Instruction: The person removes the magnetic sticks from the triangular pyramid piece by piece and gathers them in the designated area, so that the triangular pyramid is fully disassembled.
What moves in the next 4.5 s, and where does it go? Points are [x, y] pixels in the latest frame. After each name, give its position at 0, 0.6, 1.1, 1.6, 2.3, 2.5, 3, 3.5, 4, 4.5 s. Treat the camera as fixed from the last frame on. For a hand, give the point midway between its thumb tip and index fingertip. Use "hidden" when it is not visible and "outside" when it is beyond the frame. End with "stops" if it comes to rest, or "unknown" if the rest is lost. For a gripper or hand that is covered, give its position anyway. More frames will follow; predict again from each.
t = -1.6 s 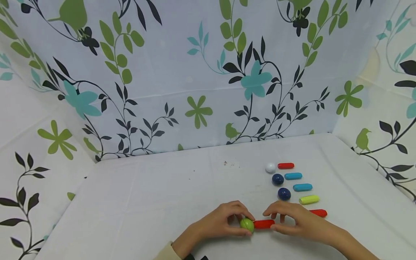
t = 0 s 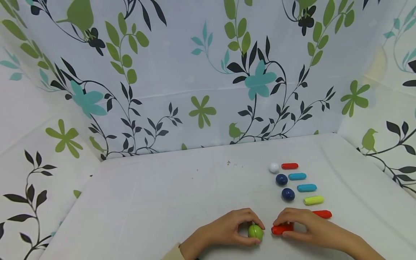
green magnetic ball: [255, 232] [256, 233] [256, 235] [256, 235] [257, 234] [257, 234] [260, 233] [262, 234] [265, 233] [280, 227]
red magnetic stick: [282, 229] [301, 231] [323, 232] [329, 231] stops
right hand: [274, 231] [294, 231] [314, 231] [320, 231] [308, 234] [298, 235] [274, 234] [258, 237] [259, 234] [273, 228]

